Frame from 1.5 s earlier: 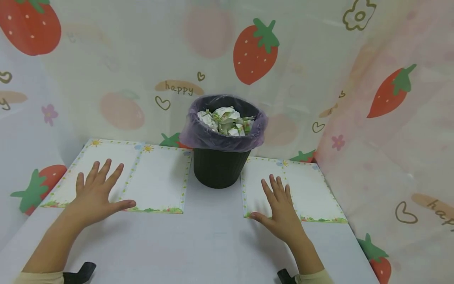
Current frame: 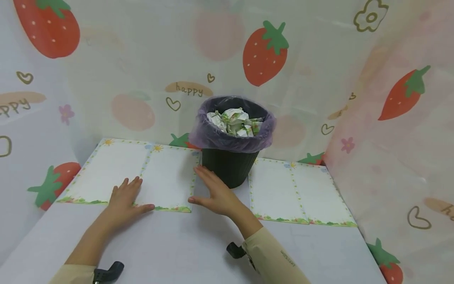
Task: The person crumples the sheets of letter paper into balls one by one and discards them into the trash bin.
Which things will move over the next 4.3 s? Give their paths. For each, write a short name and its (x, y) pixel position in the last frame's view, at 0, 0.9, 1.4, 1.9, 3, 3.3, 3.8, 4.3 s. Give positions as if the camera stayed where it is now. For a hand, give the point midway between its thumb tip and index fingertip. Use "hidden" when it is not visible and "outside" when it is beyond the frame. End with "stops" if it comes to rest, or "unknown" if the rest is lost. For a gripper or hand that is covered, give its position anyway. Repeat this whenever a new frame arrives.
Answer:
white letter paper with floral border: (167, 177) (167, 177) (167, 177) (164, 183) (151, 177) (146, 168) (145, 163) (142, 161)
left hand: (151, 189) (145, 197) (144, 197) (144, 197) (124, 184) (117, 182) (114, 182) (113, 175)
right hand: (193, 181) (180, 172) (180, 176) (179, 177) (180, 173) (180, 168) stops

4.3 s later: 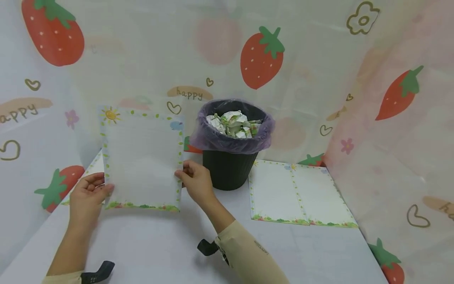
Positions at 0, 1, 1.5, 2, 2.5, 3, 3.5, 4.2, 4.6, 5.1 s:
white letter paper with floral border: (143, 161) (196, 164) (213, 171) (217, 170) (216, 172) (216, 180) (224, 187) (226, 215) (225, 222) (221, 216)
left hand: (116, 176) (164, 173) (200, 187) (209, 186) (211, 186) (206, 180) (211, 189) (215, 206) (217, 196) (216, 198)
right hand: (177, 170) (217, 180) (223, 184) (229, 176) (220, 182) (220, 193) (221, 195) (218, 190) (221, 200) (220, 195)

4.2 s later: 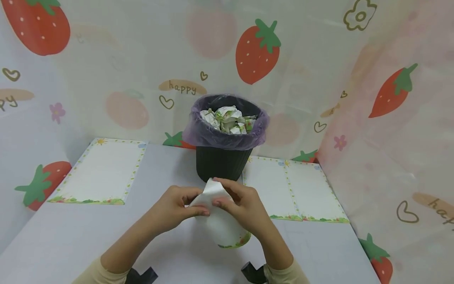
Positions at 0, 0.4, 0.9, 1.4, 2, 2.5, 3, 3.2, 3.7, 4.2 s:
white letter paper with floral border: (220, 213) (219, 220) (215, 214) (208, 213) (212, 212) (202, 204) (207, 207) (215, 210) (209, 214) (209, 205)
left hand: (209, 204) (211, 194) (210, 196) (203, 190) (212, 191) (204, 182) (207, 184) (207, 184) (204, 188) (203, 188)
right hand: (212, 188) (215, 198) (214, 193) (208, 201) (213, 200) (212, 196) (207, 195) (212, 193) (204, 199) (207, 198)

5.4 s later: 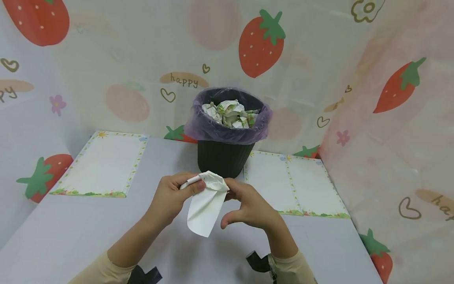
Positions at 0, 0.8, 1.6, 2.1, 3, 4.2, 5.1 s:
white letter paper with floral border: (207, 199) (223, 190) (208, 196) (223, 188) (222, 187) (208, 191) (210, 188)
left hand: (206, 180) (217, 188) (206, 189) (212, 187) (218, 186) (211, 185) (212, 186)
right hand: (214, 199) (219, 183) (202, 199) (219, 181) (212, 184) (209, 190) (209, 194)

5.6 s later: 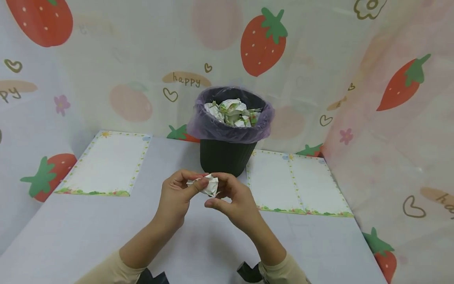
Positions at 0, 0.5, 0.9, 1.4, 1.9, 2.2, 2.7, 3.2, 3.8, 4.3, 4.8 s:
white letter paper with floral border: (208, 185) (217, 183) (212, 182) (213, 183) (221, 175) (232, 168) (235, 167) (234, 167) (233, 168) (238, 161) (255, 128)
left hand: (206, 179) (216, 183) (210, 180) (211, 181) (209, 175) (204, 160) (198, 126) (202, 107) (207, 110) stops
right hand: (206, 187) (219, 185) (214, 180) (212, 181) (221, 174) (231, 167) (235, 166) (234, 166) (233, 166) (238, 159) (257, 132)

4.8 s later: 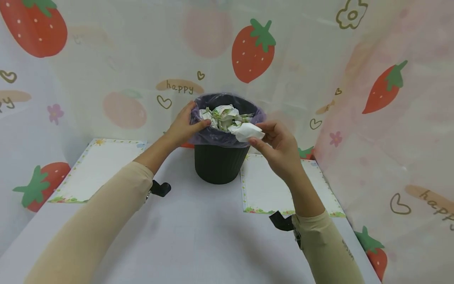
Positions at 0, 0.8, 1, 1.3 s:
white letter paper with floral border: (247, 132) (240, 90) (234, 89) (226, 95)
right hand: (248, 135) (239, 93) (233, 92) (224, 96)

